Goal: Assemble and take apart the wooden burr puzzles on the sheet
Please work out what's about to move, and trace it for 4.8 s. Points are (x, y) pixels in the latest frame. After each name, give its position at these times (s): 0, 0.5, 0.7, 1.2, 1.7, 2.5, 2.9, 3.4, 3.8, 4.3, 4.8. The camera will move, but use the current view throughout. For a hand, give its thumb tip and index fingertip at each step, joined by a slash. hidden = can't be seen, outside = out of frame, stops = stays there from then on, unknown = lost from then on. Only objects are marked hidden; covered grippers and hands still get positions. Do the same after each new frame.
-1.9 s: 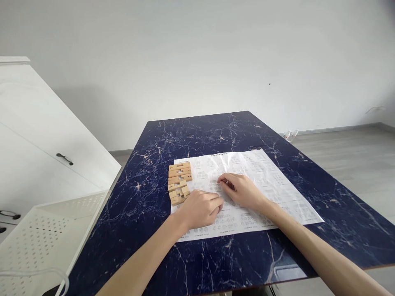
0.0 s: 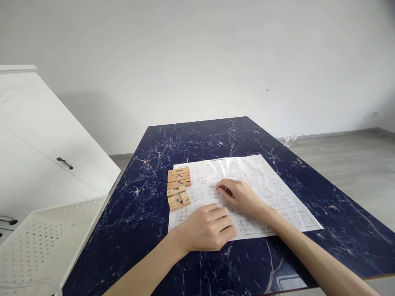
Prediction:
flat slotted wooden puzzle piece: (178, 171) (178, 171) (178, 171) (178, 171) (178, 171) (178, 171) (178, 171) (178, 171) (180, 171) (182, 171) (196, 175)
flat notched wooden puzzle piece: (179, 178) (179, 178) (179, 178) (179, 178) (179, 178) (179, 178) (179, 178) (181, 178) (182, 178) (183, 178) (197, 181)
bunch of notched wooden puzzle bars: (178, 198) (178, 198) (178, 198) (178, 198) (178, 198) (178, 198) (178, 198) (174, 197) (172, 196) (170, 195) (175, 199)
left hand: (230, 223)/(222, 235) (230, 223)/(225, 232) (231, 223)/(224, 232) (230, 223)/(223, 233) (230, 222)/(223, 232) (219, 205)/(220, 214) (214, 194)/(204, 177) (207, 187)/(185, 174) (208, 187)/(186, 173) (211, 190)/(188, 173) (223, 206)/(205, 178)

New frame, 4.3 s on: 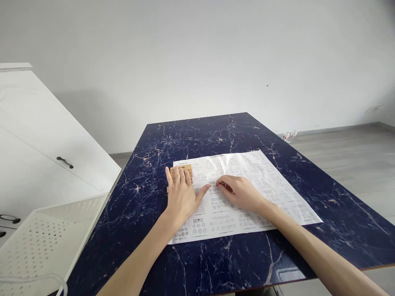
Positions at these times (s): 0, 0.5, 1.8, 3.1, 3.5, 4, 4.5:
flat slotted wooden puzzle piece: (181, 168) (195, 172) (217, 177) (218, 177) (219, 176) stops
flat notched wooden puzzle piece: (183, 174) (196, 178) (217, 187) (217, 187) (218, 187) (222, 190) (222, 190)
flat notched wooden puzzle piece marked 3: hidden hidden (216, 195) (215, 196) (215, 196) (222, 199) (227, 200)
bunch of notched wooden puzzle bars: (169, 192) (174, 195) stops
left hand: (210, 186)/(188, 170) (222, 201)/(204, 174) (228, 205)/(216, 176) (228, 202)/(210, 187) (227, 203)/(213, 190) (226, 204)/(222, 194) (224, 200)/(222, 201)
right hand: (222, 185)/(217, 188) (221, 185)/(218, 188) (226, 177)/(223, 179) (221, 179)/(227, 182) (221, 179)/(230, 185) (221, 179)/(230, 185) (223, 177)/(229, 182)

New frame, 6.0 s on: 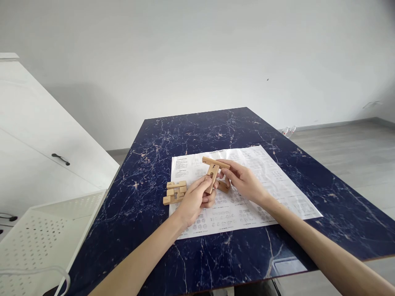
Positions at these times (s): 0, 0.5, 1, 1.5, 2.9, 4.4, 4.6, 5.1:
flat slotted wooden puzzle piece: (216, 163) (216, 163) (216, 164) (215, 166) (218, 169) (216, 173) (221, 165) (220, 168)
flat notched wooden puzzle piece marked 3: (212, 178) (212, 178) (211, 179) (210, 179) (217, 180) stops
left hand: (215, 177)/(217, 187) (214, 178)/(216, 187) (213, 178)/(215, 188) (213, 178)/(214, 187) (221, 184)/(224, 186) (222, 185)/(224, 185) (221, 184)/(221, 193) (218, 184)/(222, 186)
right hand: (223, 169)/(215, 163) (224, 169)/(215, 162) (223, 171)/(215, 162) (223, 172)/(214, 164) (224, 172)/(213, 165) (223, 175)/(210, 173) (228, 169)/(214, 168) (226, 171)/(212, 169)

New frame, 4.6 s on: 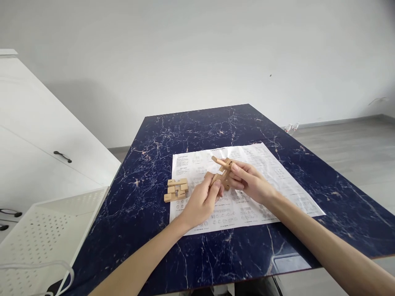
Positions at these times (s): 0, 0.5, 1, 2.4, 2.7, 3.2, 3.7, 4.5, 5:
flat slotted wooden puzzle piece: (222, 163) (221, 165) (221, 166) (216, 175) (215, 175) (215, 175) (203, 166) stops
flat notched wooden puzzle piece: (226, 186) (226, 186) (226, 186) (226, 186) (226, 186) (226, 186) (226, 186) (219, 182) (219, 181)
flat notched wooden puzzle piece marked 3: (222, 178) (220, 177) (220, 178) (223, 170) (223, 170) (223, 170) (204, 159) stops
left hand: (222, 181)/(222, 191) (220, 182)/(223, 184) (220, 182)/(224, 183) (221, 181)/(222, 189) (222, 182)/(220, 193) (223, 181)/(220, 194) (207, 169)/(210, 179) (205, 169)/(210, 175) (206, 169)/(209, 180)
right hand: (230, 166)/(215, 166) (228, 169)/(213, 167) (227, 169)/(215, 169) (220, 179)/(210, 183) (220, 180)/(214, 187) (221, 179)/(214, 188) (230, 162)/(224, 166) (216, 182)/(221, 182) (215, 185)/(213, 178)

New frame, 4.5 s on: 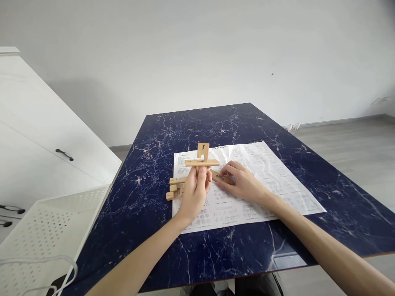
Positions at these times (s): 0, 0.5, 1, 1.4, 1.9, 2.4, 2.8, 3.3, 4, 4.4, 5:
flat slotted wooden puzzle piece: (202, 163) (203, 163) (220, 173) (237, 192) (239, 198) (229, 189) (226, 188) (223, 188) (224, 183) (227, 178) (227, 177)
flat notched wooden puzzle piece: (221, 179) (221, 178) (227, 158) (233, 157) (242, 169) (245, 169) (241, 172) (233, 177) (228, 181) (224, 185) (223, 183)
flat notched wooden puzzle piece marked 3: (202, 155) (204, 156) (222, 168) (241, 186) (245, 205) (237, 194) (236, 192) (237, 191) (238, 191) (236, 188) (233, 186)
left hand: (207, 166)/(212, 173) (208, 166)/(211, 177) (221, 176)/(222, 189) (237, 193)/(239, 195) (234, 189)/(231, 197) (225, 177)/(220, 190) (222, 176)/(219, 188) (222, 175)/(222, 184) (221, 174)/(220, 185) (220, 173)/(217, 185) (216, 170)/(212, 183)
right hand: (218, 180)/(223, 180) (217, 182)/(215, 176) (227, 160)/(225, 162) (238, 149)/(231, 158) (237, 155)/(233, 167) (239, 155)/(234, 165) (236, 157)/(228, 167) (232, 159)/(222, 168) (226, 164)/(218, 172) (223, 168)/(218, 174) (225, 170)/(228, 179)

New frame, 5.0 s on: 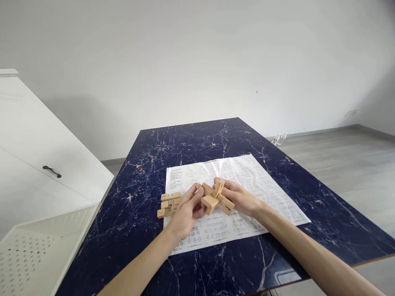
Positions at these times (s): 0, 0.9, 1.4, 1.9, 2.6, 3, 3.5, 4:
flat slotted wooden puzzle piece: (217, 193) (214, 189) (212, 184) (208, 185) (244, 159) (259, 159) (262, 158) (263, 166)
flat notched wooden puzzle piece: (212, 201) (208, 192) (208, 187) (205, 190) (242, 160) (252, 158) (257, 163) (263, 167)
flat notched wooden puzzle piece marked 3: (223, 202) (219, 194) (214, 190) (209, 190) (239, 157) (246, 160) (255, 164) (264, 167)
left hand: (206, 188)/(203, 199) (200, 183)/(205, 187) (216, 197)/(206, 179) (216, 195)/(209, 182) (209, 191)/(206, 186) (210, 191)/(209, 190) (210, 192)/(211, 193) (207, 197)/(208, 190)
right hand: (215, 187)/(218, 195) (217, 181)/(220, 189) (218, 178)/(222, 186) (216, 180)/(216, 187) (247, 158)/(251, 162) (254, 157)/(260, 162) (245, 162)/(247, 159) (223, 177)/(222, 178)

